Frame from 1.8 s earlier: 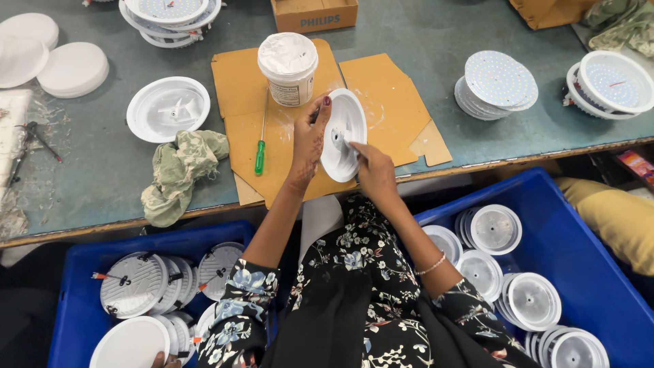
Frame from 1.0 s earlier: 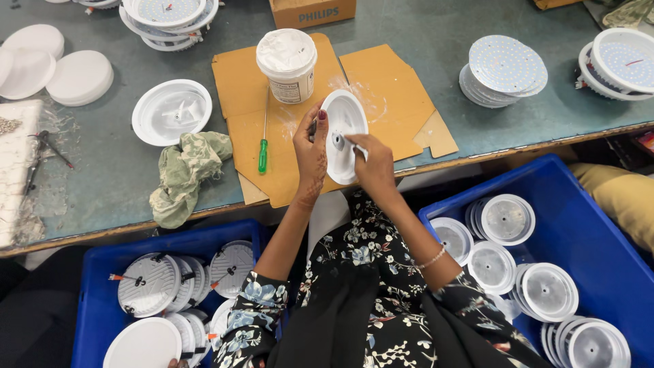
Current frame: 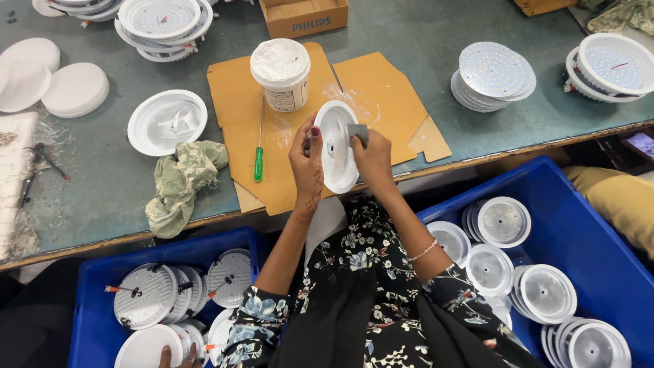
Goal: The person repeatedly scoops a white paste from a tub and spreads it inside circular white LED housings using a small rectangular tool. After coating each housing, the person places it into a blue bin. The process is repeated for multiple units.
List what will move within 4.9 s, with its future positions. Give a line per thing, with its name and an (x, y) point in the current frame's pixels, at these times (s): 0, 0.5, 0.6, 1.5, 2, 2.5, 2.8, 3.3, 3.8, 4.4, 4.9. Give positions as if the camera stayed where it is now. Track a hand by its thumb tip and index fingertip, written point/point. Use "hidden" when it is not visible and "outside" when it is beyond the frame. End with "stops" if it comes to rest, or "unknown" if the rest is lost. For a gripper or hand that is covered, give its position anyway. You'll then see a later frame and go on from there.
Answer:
white round LED housing: (336, 146) (336, 137) (333, 145) (331, 146) (331, 146) (335, 145) (335, 146) (335, 145) (332, 137) (334, 143) (361, 133)
small rectangular metal scraper: (358, 134) (328, 156) (343, 141) (344, 137) (358, 152) (341, 179) (347, 131) (356, 164) (323, 141) (358, 128) (434, 121)
left hand: (316, 129)/(317, 117) (309, 127)/(315, 117) (305, 127)/(313, 117) (303, 127)/(311, 117) (301, 129)/(306, 120) (312, 130)/(313, 120) (314, 132)/(313, 119) (312, 136)/(311, 123) (302, 129)/(307, 120) (293, 122)/(310, 116) (326, 110)/(337, 115)
right hand: (353, 136)/(357, 137) (332, 155)/(324, 139) (342, 147)/(334, 134) (347, 143)/(335, 130) (360, 156)/(350, 145) (351, 182)/(343, 169) (354, 139)/(348, 126) (355, 166)/(351, 156) (331, 147)/(324, 134) (360, 134)/(351, 123) (434, 127)/(435, 117)

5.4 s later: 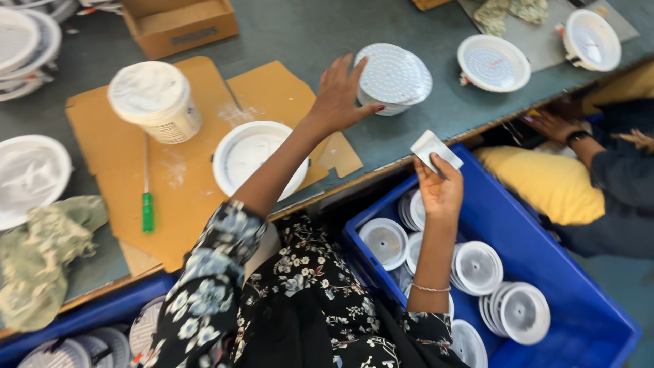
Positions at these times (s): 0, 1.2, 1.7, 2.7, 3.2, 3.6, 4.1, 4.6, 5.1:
small rectangular metal scraper: (435, 152) (338, 140) (127, 77) (269, 172) (275, 167) stops
round LED circuit board: (388, 73) (206, 143) (141, 166) (97, 189) (46, 254) (101, 220) (133, 208) (136, 218) (93, 226)
green-handled screwdriver: (146, 188) (146, 188) (146, 188) (146, 188) (144, 189) (192, 263) (198, 262) (199, 260) (209, 262)
left hand: (383, 109)/(364, 56) (146, 162)/(215, 129) (56, 199)/(126, 148) (75, 225)/(76, 207) (25, 288)/outside (76, 252)/(48, 251) (112, 241)/(85, 240) (122, 247)/(102, 246) (78, 252)/(48, 254)
right hand: (437, 157)/(437, 150) (354, 138)/(355, 128) (142, 76)/(139, 67) (280, 155)/(287, 135) (152, 224)/(141, 190) (227, 292)/(198, 268) (233, 293)/(203, 266) (234, 277)/(215, 255) (247, 277)/(230, 253)

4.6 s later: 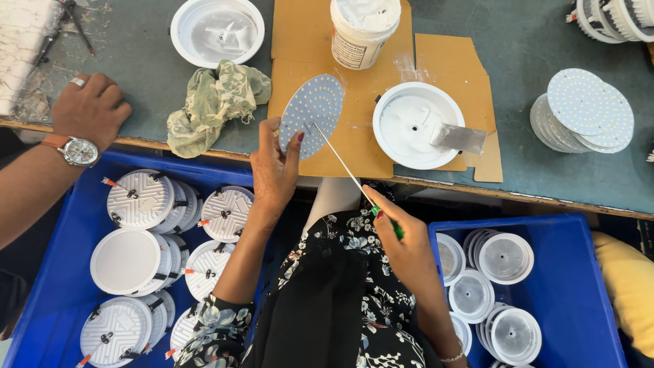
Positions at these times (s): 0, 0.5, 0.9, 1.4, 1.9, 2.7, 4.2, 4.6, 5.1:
small rectangular metal scraper: (460, 139) (460, 139) (460, 139) (460, 139) (460, 139) (423, 37) (379, 9) (373, 27) (324, 99)
round LED circuit board: (311, 117) (279, 105) (282, 114) (330, 132) (327, 157) (321, 91) (325, 89) stops
green-handled screwdriver: (358, 183) (368, 190) (343, 153) (332, 125) stops
left hand: (300, 135)/(285, 125) (269, 119)/(250, 108) (269, 134)/(247, 121) (298, 143)/(291, 126) (266, 138)/(326, 128) (273, 82)/(333, 60) (280, 74)/(336, 61) (286, 75)/(340, 62) (290, 81)/(342, 74)
right hand: (379, 215)/(369, 187) (388, 221)/(380, 192) (345, 164)/(345, 146) (353, 154)/(351, 143) (410, 178)/(406, 151) (428, 39)/(438, 30) (386, 0)/outside (379, 31)/(374, 9) (332, 115)/(323, 89)

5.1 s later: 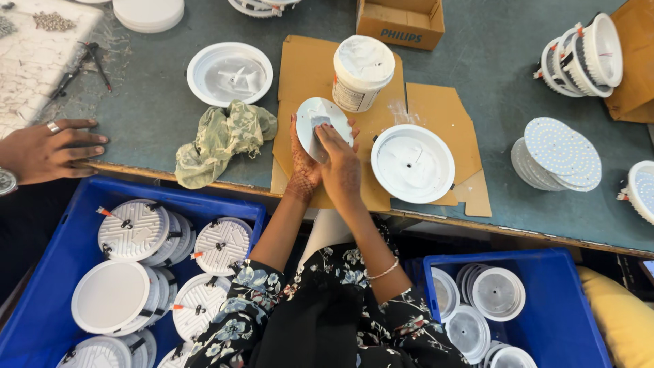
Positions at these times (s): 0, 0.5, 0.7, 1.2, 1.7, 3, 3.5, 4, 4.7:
small rectangular metal scraper: (320, 135) (372, 173) (388, 153) (394, 207) (408, 190) (394, 216) (399, 209) (383, 250) (386, 236)
round LED circuit board: (324, 127) (329, 149) (350, 167) (370, 193) (382, 200) (370, 197) (376, 198) (371, 196) (365, 186)
left hand: (289, 118)/(337, 113) (299, 133)/(341, 123) (331, 155)/(361, 143) (367, 181)/(379, 164) (378, 218)/(387, 163) (359, 179)/(376, 171) (358, 167)/(390, 171) (347, 162)/(386, 169) (336, 161)/(377, 164)
right hand: (327, 150)/(320, 126) (365, 173)/(355, 154) (392, 161)/(387, 142) (389, 206)/(389, 183) (398, 190)/(409, 184) (387, 211)/(388, 194) (394, 206)/(392, 187) (384, 239)/(375, 225) (385, 233)/(382, 219)

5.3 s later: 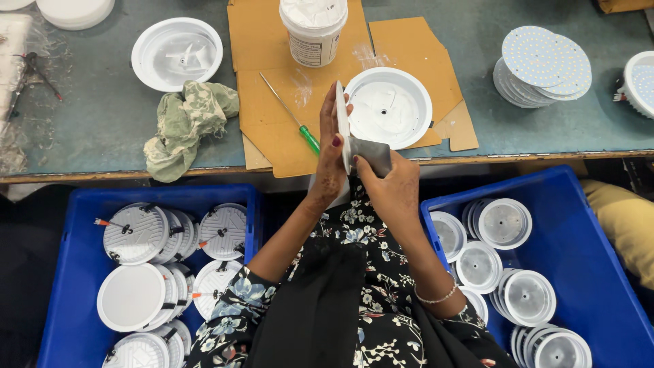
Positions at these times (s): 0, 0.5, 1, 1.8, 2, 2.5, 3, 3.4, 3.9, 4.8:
small rectangular metal scraper: (370, 155) (367, 146) (382, 120) (388, 119) (386, 114) (358, 165) (349, 159) (381, 140) (394, 169) (486, 102)
round LED circuit board: (343, 127) (343, 125) (347, 131) (350, 130) (350, 133) (348, 129) (343, 129) (350, 134) (344, 131) (406, 106)
left hand: (337, 137)/(333, 89) (322, 127)/(341, 94) (330, 135)/(345, 107) (327, 134)/(354, 111) (332, 136)/(356, 123) (320, 122)/(354, 111) (310, 110)/(355, 107) (318, 109)/(355, 103) (303, 106)/(359, 101) (421, 134)/(414, 84)
right hand: (357, 159)/(365, 152) (358, 150)/(367, 150) (375, 120)/(383, 122) (379, 117)/(387, 125) (377, 119)/(377, 124) (354, 162)/(349, 141) (350, 157)/(340, 138) (378, 138)/(370, 121) (391, 171)/(380, 151) (486, 106)/(488, 94)

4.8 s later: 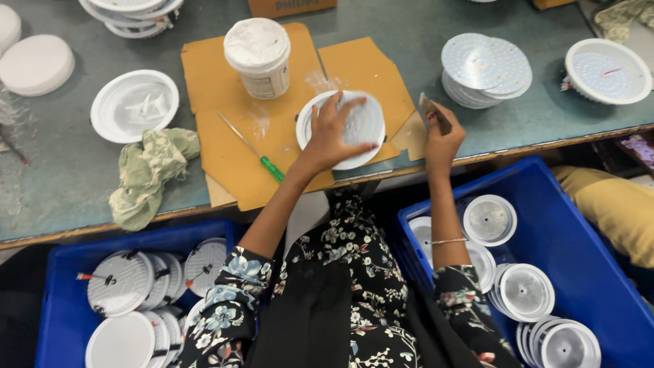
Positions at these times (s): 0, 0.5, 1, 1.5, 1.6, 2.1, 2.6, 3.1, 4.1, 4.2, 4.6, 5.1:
white round LED housing: (337, 129) (352, 124) (353, 108) outside hidden hidden hidden hidden hidden hidden hidden hidden
small rectangular metal scraper: (430, 110) (439, 110) (440, 111) (439, 111) (438, 112) (450, 181) (518, 314) (533, 297) (343, 128) (337, 80) (253, 5) (251, 39)
white round LED housing: (527, 292) (527, 292) (527, 292) (527, 292) (527, 292) (527, 292) (527, 292) (529, 288) (308, 126) (304, 125) (312, 125) (312, 125)
left hand: (372, 150)/(359, 103) (332, 134)/(315, 107) (321, 122)/(313, 110) outside (402, 3)/outside (283, 155)/(282, 143) (237, 152)/(236, 141) (221, 169)/(219, 162) (257, 109)/(282, 101) (256, 113)/(279, 105) (264, 112)/(284, 105) (266, 113)/(284, 104)
right hand: (431, 114)/(431, 103) (437, 113)/(436, 103) (438, 113)/(436, 104) (437, 114)/(435, 105) (437, 115)/(436, 106) (452, 190)/(452, 183) (528, 309)/(529, 312) (546, 290)/(544, 293) (343, 127)/(338, 123) (333, 87)/(330, 80) (254, 8)/outside (255, 43)/(246, 32)

